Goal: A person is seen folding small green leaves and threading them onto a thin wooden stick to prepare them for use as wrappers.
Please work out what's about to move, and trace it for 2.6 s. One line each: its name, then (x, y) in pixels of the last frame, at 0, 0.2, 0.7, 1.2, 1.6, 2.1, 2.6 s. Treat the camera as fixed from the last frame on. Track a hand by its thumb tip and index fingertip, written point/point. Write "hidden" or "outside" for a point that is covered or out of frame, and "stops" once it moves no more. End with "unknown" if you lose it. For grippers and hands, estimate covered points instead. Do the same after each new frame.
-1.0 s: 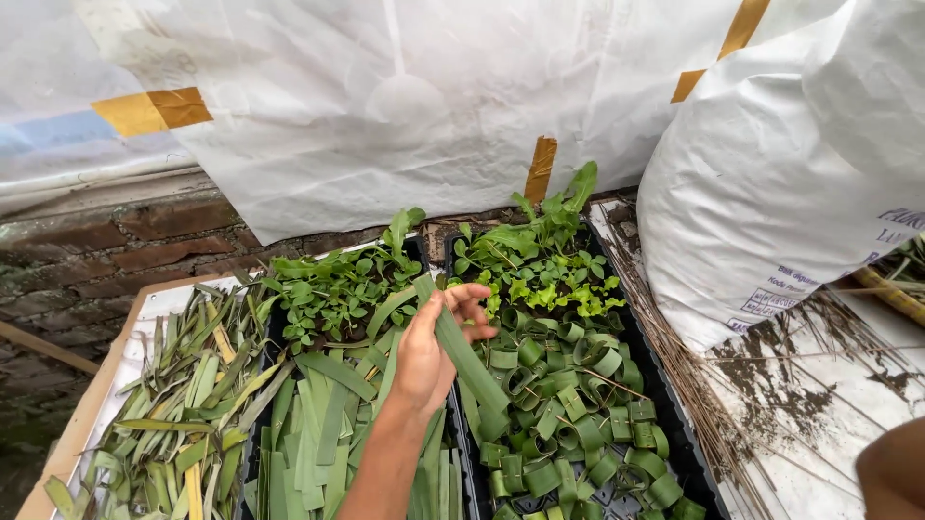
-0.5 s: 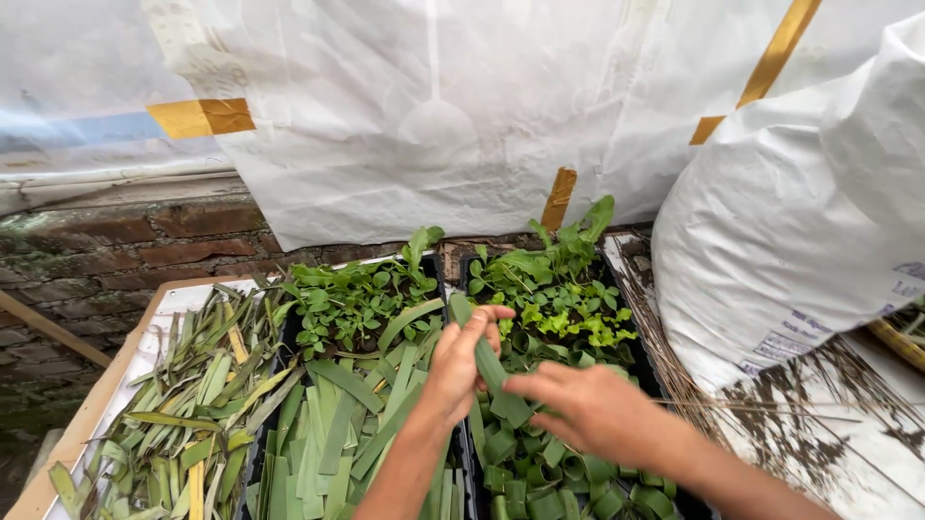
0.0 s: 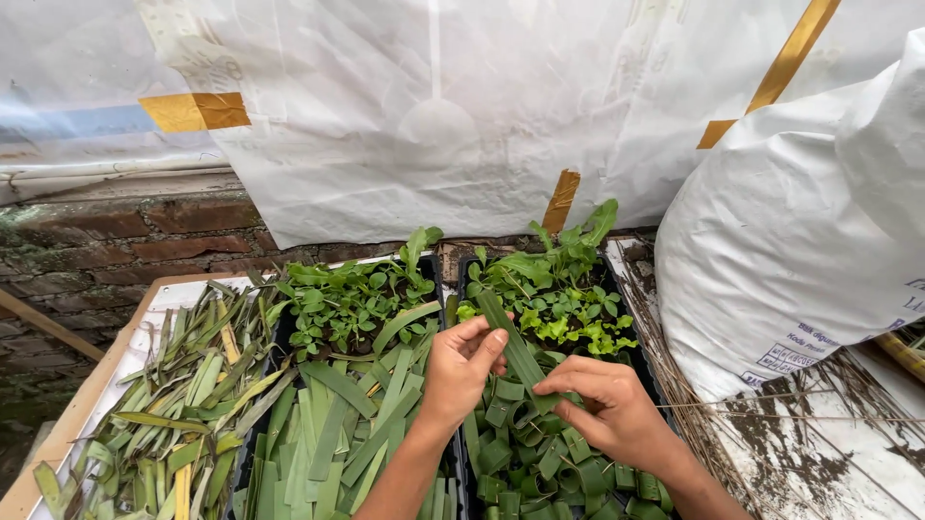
green leaf strip: (519, 355) (531, 371) (549, 381) (561, 356) (561, 359) stops
thin wooden stick: (708, 402) (723, 409) (727, 405) (738, 393) stops
left hand: (507, 333)/(516, 319) (522, 346)/(535, 327) (534, 358)/(557, 360) (558, 376)/(554, 356) (563, 384)/(561, 360) (562, 382)/(562, 363) (560, 377)/(564, 364)
right hand: (549, 400)/(534, 392) (548, 396)/(537, 391) (562, 391)/(545, 389) (569, 374)/(564, 371) (565, 381)/(562, 371) (570, 374)/(567, 377) (593, 369)/(582, 362)

